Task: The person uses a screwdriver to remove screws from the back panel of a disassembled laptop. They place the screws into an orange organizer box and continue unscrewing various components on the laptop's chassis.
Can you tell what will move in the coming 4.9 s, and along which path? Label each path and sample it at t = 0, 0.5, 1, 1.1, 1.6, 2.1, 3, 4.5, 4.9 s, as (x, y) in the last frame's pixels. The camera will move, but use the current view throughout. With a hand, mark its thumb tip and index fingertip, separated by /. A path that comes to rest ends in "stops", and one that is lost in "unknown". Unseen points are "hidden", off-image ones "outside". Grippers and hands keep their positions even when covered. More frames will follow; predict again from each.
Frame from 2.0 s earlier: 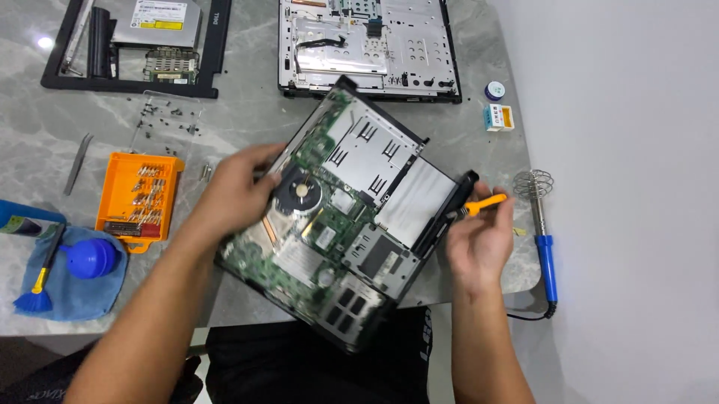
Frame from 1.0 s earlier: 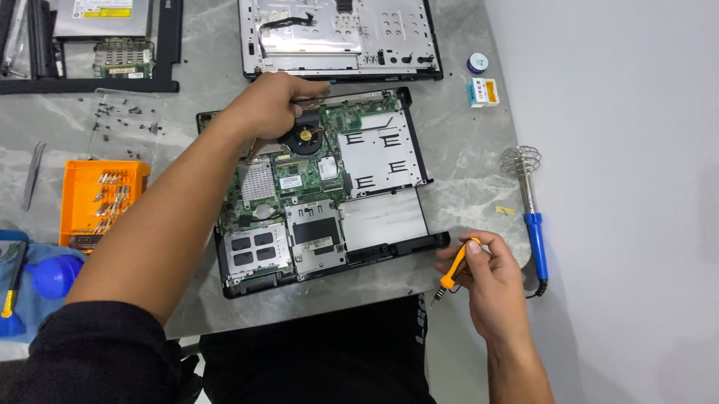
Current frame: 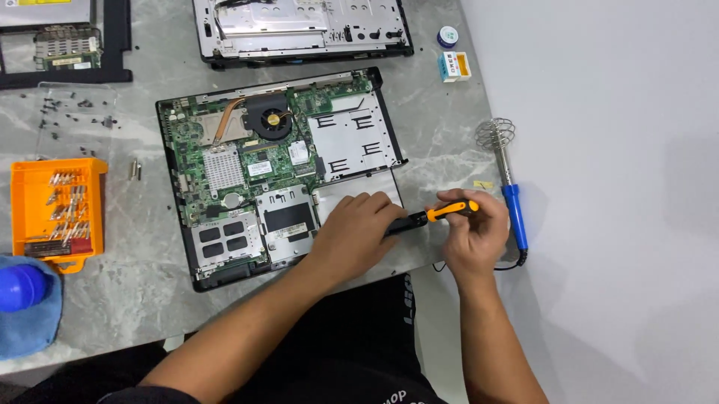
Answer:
right hand: (450, 217)/(469, 193) (453, 215)/(472, 191) (455, 214)/(475, 193) (455, 213)/(476, 193) (431, 209)/(469, 193) (434, 205)/(437, 182) (445, 211)/(443, 191) (434, 201)/(456, 185) (433, 209)/(447, 193)

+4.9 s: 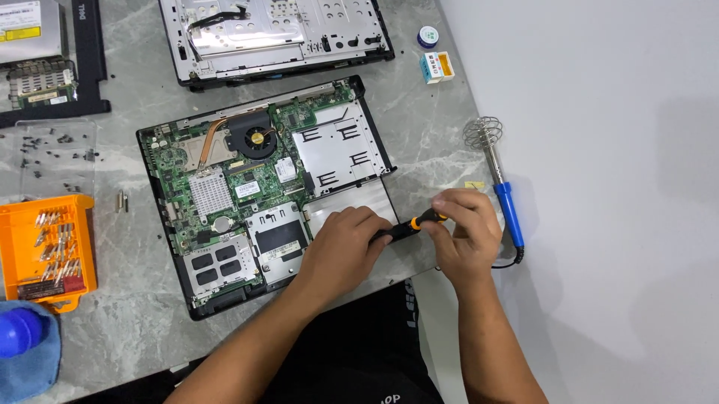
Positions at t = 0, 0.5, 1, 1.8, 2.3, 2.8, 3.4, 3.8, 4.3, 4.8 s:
right hand: (423, 219)/(436, 201) (435, 217)/(447, 201) (429, 214)/(449, 195) (420, 220)/(450, 200) (418, 214)/(431, 193) (423, 219)/(434, 202) (428, 219)/(435, 205) (427, 219)/(437, 201) (439, 217)/(437, 196) (433, 213)/(442, 194)

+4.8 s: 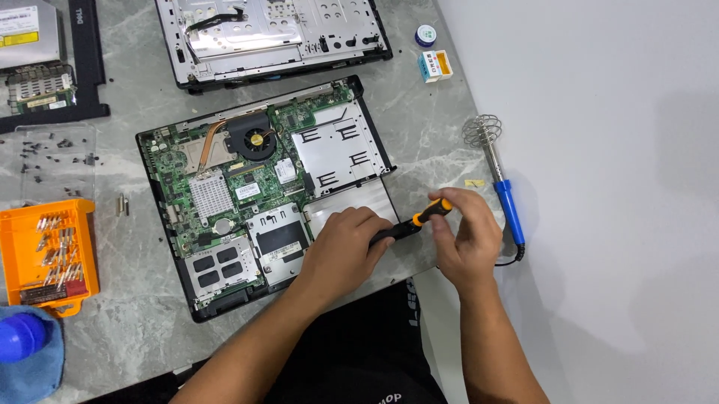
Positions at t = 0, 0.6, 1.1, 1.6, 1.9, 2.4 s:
orange and black screwdriver: (427, 213) (427, 216) (429, 211) (430, 212) (432, 212) (443, 203)
right hand: (433, 212)/(442, 192) (429, 213)/(442, 196) (438, 210)/(444, 188) (442, 212)/(447, 188) (445, 213)/(449, 190) (463, 207)/(477, 184)

